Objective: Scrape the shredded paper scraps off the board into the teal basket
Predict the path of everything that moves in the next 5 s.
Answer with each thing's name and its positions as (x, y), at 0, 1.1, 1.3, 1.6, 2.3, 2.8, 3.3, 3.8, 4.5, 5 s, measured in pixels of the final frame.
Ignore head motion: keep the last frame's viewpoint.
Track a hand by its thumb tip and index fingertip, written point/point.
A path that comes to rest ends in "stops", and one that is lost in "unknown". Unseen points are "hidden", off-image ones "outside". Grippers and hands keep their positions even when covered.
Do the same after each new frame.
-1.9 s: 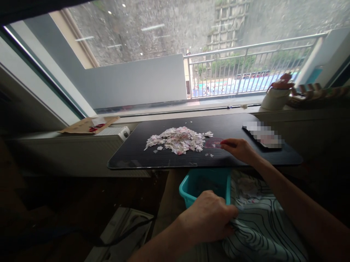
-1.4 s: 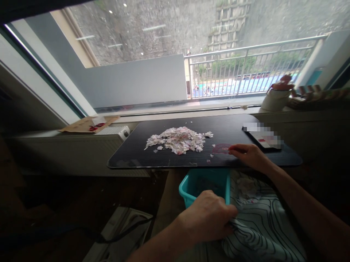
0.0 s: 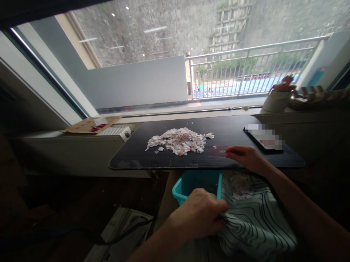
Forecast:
pink transparent protractor: (219, 151) (231, 157) (231, 160) (221, 130) (224, 140) (221, 142) (225, 141) (225, 141) (223, 142) (222, 143)
teal plastic basket: (198, 188) (175, 188) stops
striped cloth-lined container: (254, 213) (223, 205) stops
left hand: (222, 226)/(219, 216) (198, 212)/(198, 212) (198, 213)/(199, 211) (197, 214)/(198, 212) (193, 215)/(199, 214) stops
right hand: (227, 153)/(225, 153) (239, 161)/(237, 161) (239, 161)/(237, 161) (225, 133)/(223, 132) (227, 139)/(226, 140) (225, 142)/(224, 143) stops

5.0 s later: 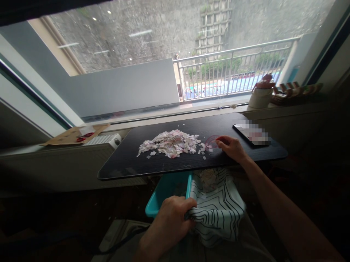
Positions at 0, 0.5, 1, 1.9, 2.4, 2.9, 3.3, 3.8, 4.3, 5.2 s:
pink transparent protractor: (213, 142) (216, 149) (211, 149) (211, 161) (207, 157) (225, 144) (218, 146) (217, 148) (211, 144) (209, 159)
teal plastic basket: (170, 193) (170, 193) (186, 191) (197, 189) (198, 183) (198, 187) (198, 188) stops
striped cloth-lined container: (217, 204) (217, 203) (238, 205) (254, 209) (251, 210) (253, 210) stops
left hand: (190, 218)/(194, 217) (191, 216)/(193, 217) (211, 222)/(209, 217) (228, 224)/(222, 215) (218, 214)/(222, 214) (222, 220)/(221, 216) (225, 221)/(222, 215) (227, 223)/(222, 215) stops
right hand: (217, 141)/(216, 142) (221, 150)/(219, 149) (216, 151)/(215, 150) (217, 160)/(215, 159) (216, 160)/(212, 160) (231, 145)/(228, 145) (225, 147)/(223, 148) (222, 148)/(221, 148) (217, 145)/(216, 146) (217, 158)/(215, 159)

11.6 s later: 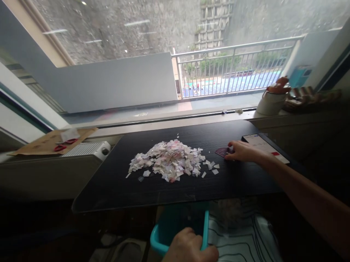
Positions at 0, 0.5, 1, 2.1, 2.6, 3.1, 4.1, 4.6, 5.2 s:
pink transparent protractor: (223, 153) (228, 164) (234, 191) (232, 177) (222, 165) (224, 167) (232, 180) (232, 186) (214, 172)
striped cloth-lined container: (242, 236) (246, 251) (233, 242) (238, 248) (238, 246) (240, 247) (242, 248) (244, 250) (255, 251)
left hand: outside/(207, 260) outside outside/(205, 256) outside/(209, 261) outside/(209, 261) outside outside/(212, 261) outside/(214, 261) outside
right hand: (225, 156)/(228, 150) (232, 164)/(227, 160) (238, 183)/(231, 180) (235, 175)/(228, 167) (224, 165)/(221, 156) (228, 165)/(224, 158) (236, 176)/(232, 169) (236, 182)/(231, 173) (219, 167)/(215, 160)

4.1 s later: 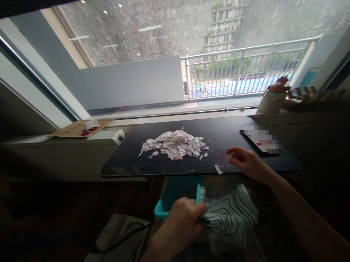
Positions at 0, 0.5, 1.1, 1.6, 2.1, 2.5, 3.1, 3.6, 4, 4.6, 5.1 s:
pink transparent protractor: (224, 159) (223, 162) (210, 152) (210, 151) (228, 148) (232, 149) stops
teal plastic basket: (178, 196) (180, 196) (185, 196) stops
striped cloth-lined container: (228, 211) (230, 212) (238, 213) stops
left hand: (202, 222)/(203, 219) (206, 224)/(205, 219) (211, 227)/(208, 222) (211, 228)/(209, 221) (212, 228)/(210, 221) (211, 230)/(209, 220) (212, 228)/(209, 219) (211, 227)/(209, 220) (211, 227)/(209, 221) (211, 229)/(209, 220) (212, 228)/(211, 218)
right hand: (229, 158)/(226, 153) (228, 161)/(225, 155) (215, 150)/(212, 146) (214, 151)/(211, 146) (231, 144)/(232, 137) (202, 160)/(203, 160) (200, 159)/(202, 160) (202, 157)/(201, 154) (203, 154)/(202, 154) (204, 155)/(205, 158) (199, 162)/(199, 167)

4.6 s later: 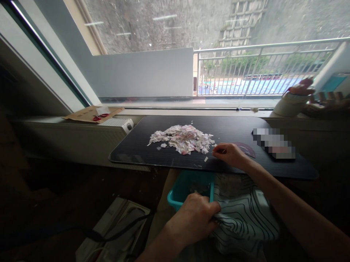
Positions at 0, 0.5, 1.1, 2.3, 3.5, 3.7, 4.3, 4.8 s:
pink transparent protractor: (246, 150) (246, 150) hidden (214, 156) (235, 165) (226, 145) (219, 145) (219, 146)
teal plastic basket: (191, 191) (192, 190) (193, 190) (196, 189) (181, 191) (180, 191) stops
striped cloth-lined container: (245, 211) (245, 212) (246, 210) (248, 212) (231, 209) (230, 209) (226, 210) (226, 210)
left hand: (215, 225)/(213, 217) (216, 225)/(216, 215) (218, 226)/(215, 215) (221, 220)/(219, 211) (205, 219)/(208, 213) (201, 222)/(202, 219) (198, 220)/(201, 220) (197, 221)/(202, 219)
right hand: (213, 153)/(213, 155) (207, 159)/(207, 164) (229, 147)/(225, 145) (220, 155)/(214, 151) (238, 161)/(234, 154) (230, 146)/(231, 145) (221, 145)/(218, 140) (223, 146)/(220, 141)

